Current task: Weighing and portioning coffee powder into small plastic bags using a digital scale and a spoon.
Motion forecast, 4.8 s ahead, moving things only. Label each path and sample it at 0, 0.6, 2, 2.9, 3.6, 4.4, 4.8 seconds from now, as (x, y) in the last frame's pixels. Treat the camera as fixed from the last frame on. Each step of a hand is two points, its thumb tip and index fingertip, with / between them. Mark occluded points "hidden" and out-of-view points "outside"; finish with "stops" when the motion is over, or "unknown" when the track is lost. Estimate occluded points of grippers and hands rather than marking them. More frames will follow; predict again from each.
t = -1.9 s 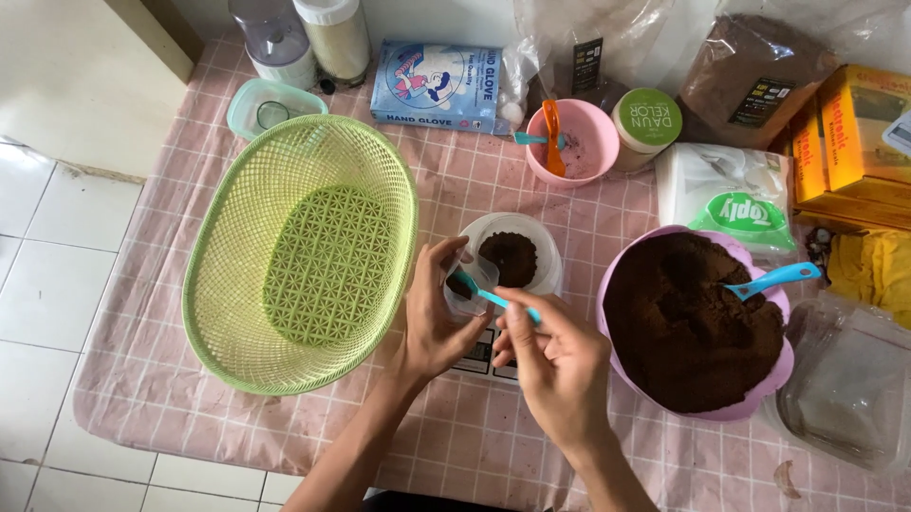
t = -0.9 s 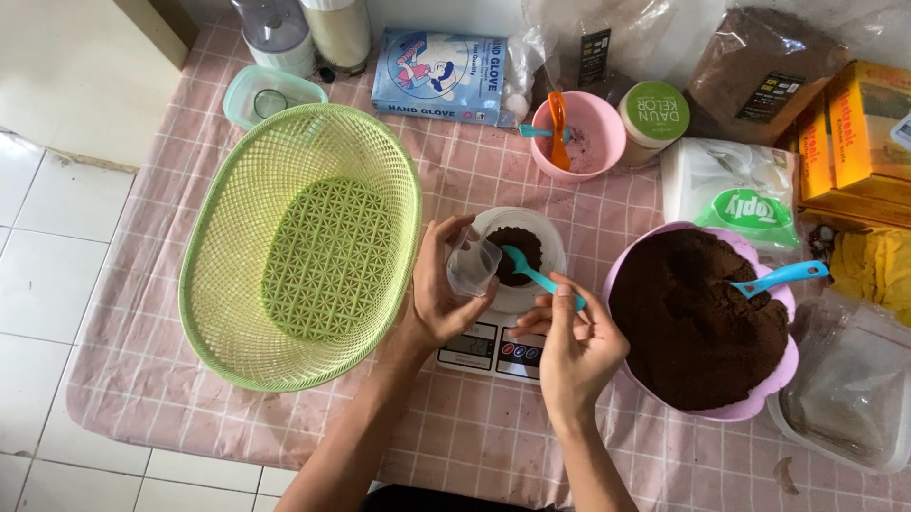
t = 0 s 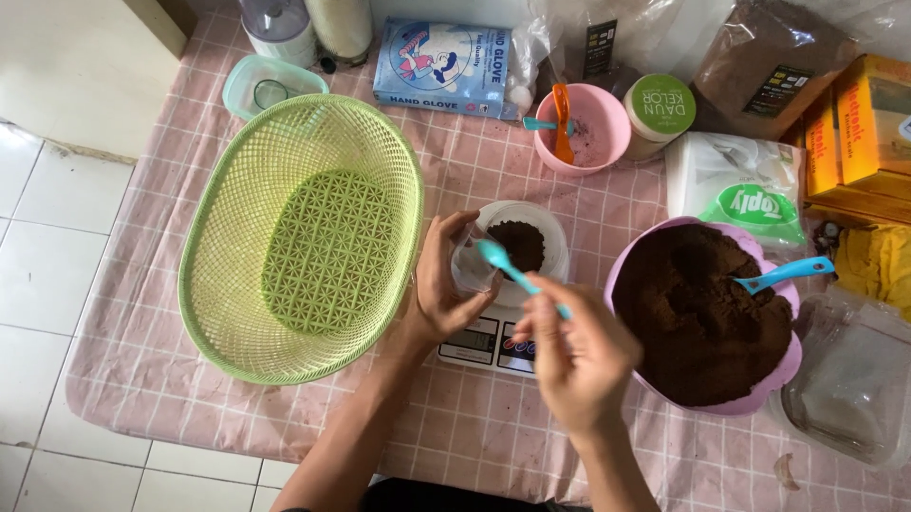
small turquoise plastic spoon: (521, 279) (511, 250) (558, 249) (580, 234) (575, 222) (543, 244) (533, 244)
right hand: (535, 300)/(530, 281) (525, 262)/(511, 256) (571, 235)/(558, 248) (614, 216)/(596, 217) (594, 219)/(581, 215) (556, 265)/(545, 268) (558, 255)/(549, 257)

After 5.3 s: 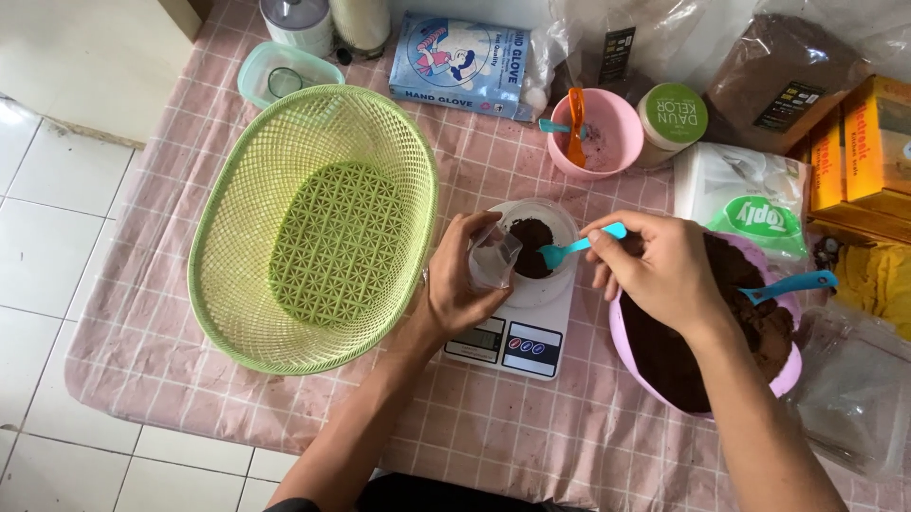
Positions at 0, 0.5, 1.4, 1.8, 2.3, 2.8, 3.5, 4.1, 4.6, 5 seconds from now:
small turquoise plastic spoon: (579, 245) (596, 229) (526, 261) (534, 264) (597, 261) (547, 282) (556, 293) (587, 272) (535, 260) (542, 252)
left hand: (518, 274)/(500, 212) (522, 284)/(504, 215) (528, 291)/(508, 220) (527, 284)/(508, 224) (521, 280)/(506, 219) (516, 279)/(503, 223) (514, 290)/(505, 225) (506, 285)/(494, 219) (515, 270)/(493, 212) (513, 274)/(496, 212)
right hand: (592, 236)/(582, 240) (616, 216)/(604, 217) (541, 262)/(528, 256) (558, 264)/(538, 257) (628, 278)/(613, 260) (565, 297)/(559, 281) (573, 318)/(572, 292) (595, 288)/(599, 272) (552, 264)/(540, 263) (564, 264)/(548, 262)

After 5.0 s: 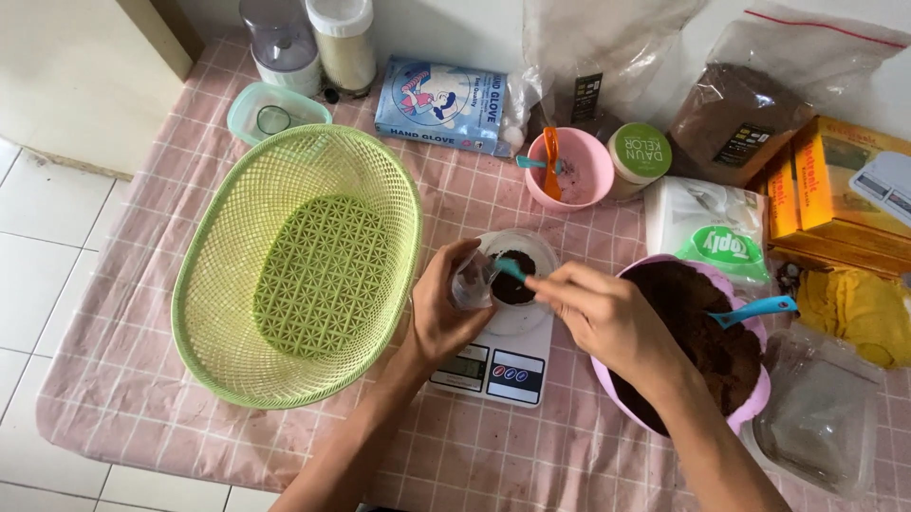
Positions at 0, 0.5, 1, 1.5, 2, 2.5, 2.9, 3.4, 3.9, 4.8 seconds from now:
small turquoise plastic spoon: (522, 276) (522, 283) (556, 294) (546, 305) (545, 305) (554, 288) (547, 282) (535, 284) (535, 290) (539, 310)
right hand: (543, 287)/(529, 285) (544, 293)/(530, 292) (556, 308)/(560, 291) (551, 319)/(553, 304) (556, 324)/(556, 303) (563, 303)/(566, 286) (551, 292)/(546, 283) (550, 305)/(534, 296) (550, 311)/(538, 299) (551, 323)/(540, 309)

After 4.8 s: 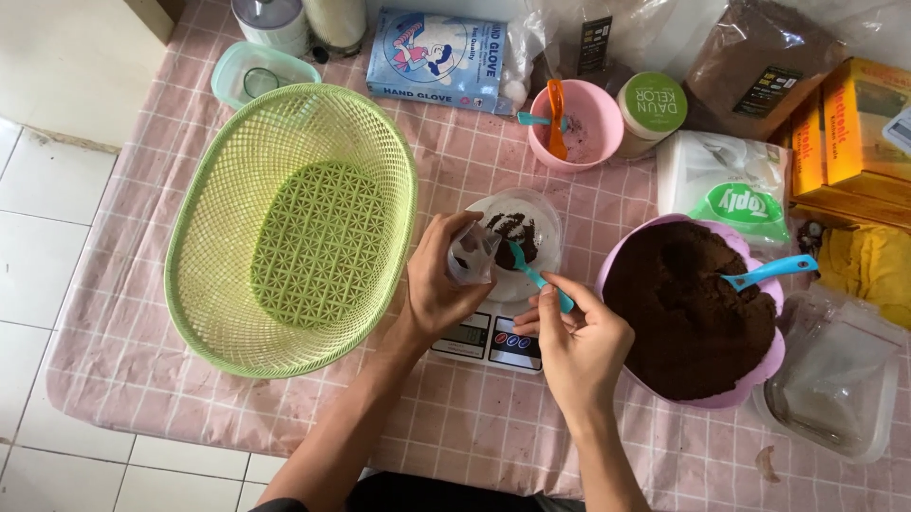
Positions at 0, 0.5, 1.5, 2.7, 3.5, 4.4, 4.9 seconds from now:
small turquoise plastic spoon: (538, 279) (548, 270) (532, 261) (537, 233) (528, 258) (562, 267) (534, 285)
right hand: (551, 292)/(539, 278) (563, 283)/(557, 270) (540, 280)/(539, 259) (556, 256)/(537, 250) (546, 277)/(532, 271) (563, 281)/(557, 270) (533, 304)/(536, 282)

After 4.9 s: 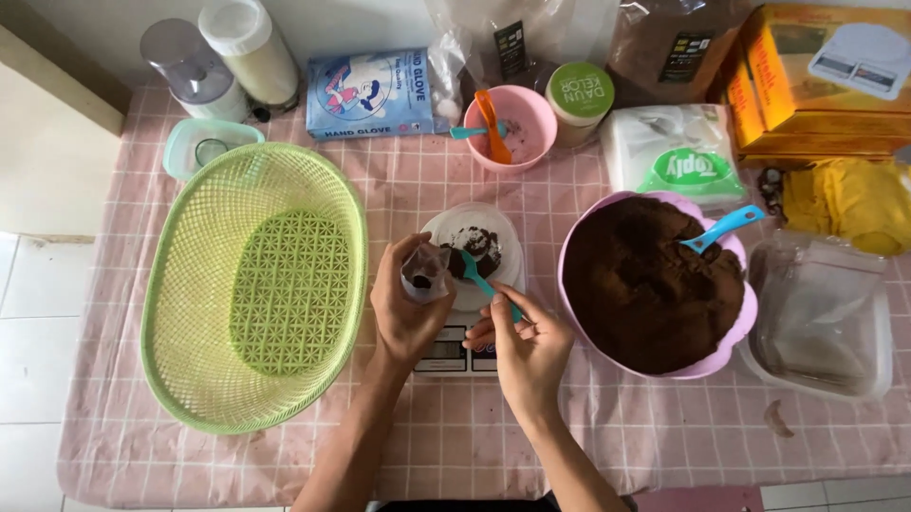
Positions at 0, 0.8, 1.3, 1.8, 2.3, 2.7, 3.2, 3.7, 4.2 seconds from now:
small turquoise plastic spoon: (487, 287) (497, 286) (451, 274) (481, 277) (481, 252) (485, 252) (500, 275) (480, 284) (493, 282)
right hand: (489, 305)/(490, 284) (507, 302)/(504, 280) (471, 299)/(461, 285) (491, 285)/(482, 268) (495, 274)/(479, 258) (497, 273)/(482, 260) (505, 303)/(502, 281) (488, 297)/(484, 279) (502, 298)/(500, 275)

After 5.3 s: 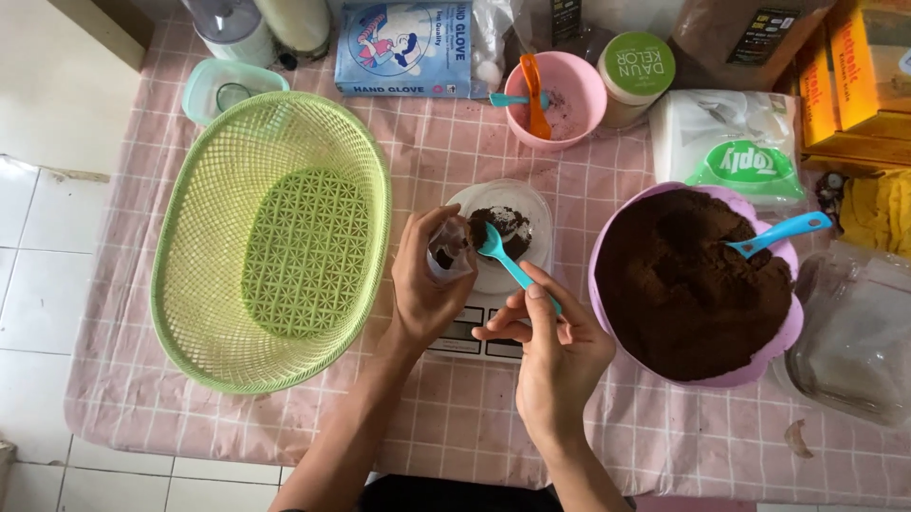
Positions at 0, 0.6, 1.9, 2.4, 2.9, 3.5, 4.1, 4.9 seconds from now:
small turquoise plastic spoon: (518, 273) (454, 263) (508, 260) (521, 278) (512, 265) (508, 279) (504, 257) (515, 255)
right hand: (528, 294)/(523, 265) (467, 283)/(457, 261) (520, 288)/(507, 273) (522, 299)/(526, 278) (532, 287)/(527, 269) (526, 300)/(520, 278) (519, 262)/(509, 248) (532, 281)/(513, 269)

